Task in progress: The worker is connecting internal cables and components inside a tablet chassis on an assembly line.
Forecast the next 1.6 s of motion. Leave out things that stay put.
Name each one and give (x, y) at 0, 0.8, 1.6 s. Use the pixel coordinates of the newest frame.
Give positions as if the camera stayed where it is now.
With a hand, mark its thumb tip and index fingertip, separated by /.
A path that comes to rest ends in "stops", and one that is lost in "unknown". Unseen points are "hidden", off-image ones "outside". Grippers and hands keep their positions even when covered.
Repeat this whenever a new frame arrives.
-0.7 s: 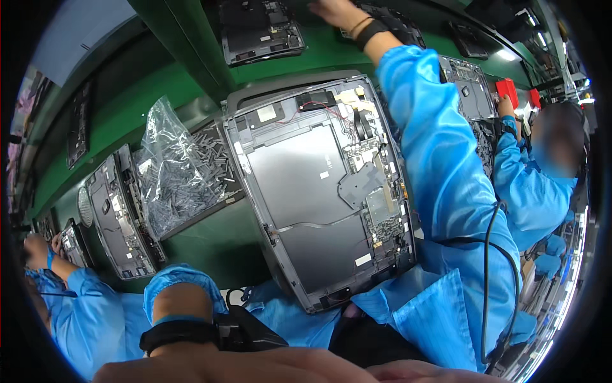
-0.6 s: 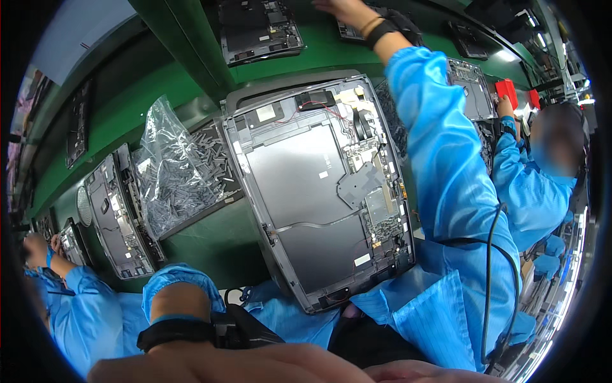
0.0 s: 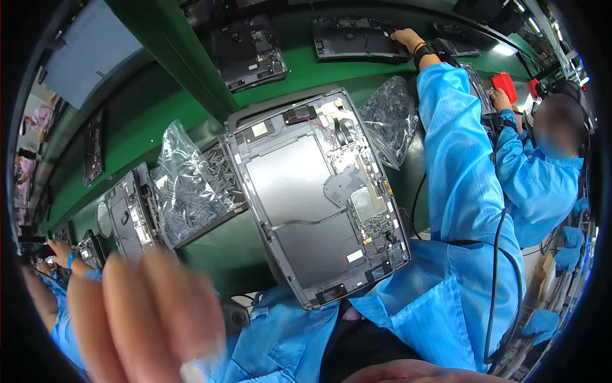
dark open tablet chassis with circuit board: (361, 38) (386, 143) (297, 203)
left hand: (62, 319)/(96, 334) (247, 107)/(270, 103) (198, 217)/(193, 200)
right hand: (386, 33)/(391, 36) (466, 116)/(433, 109) (360, 143)/(360, 137)

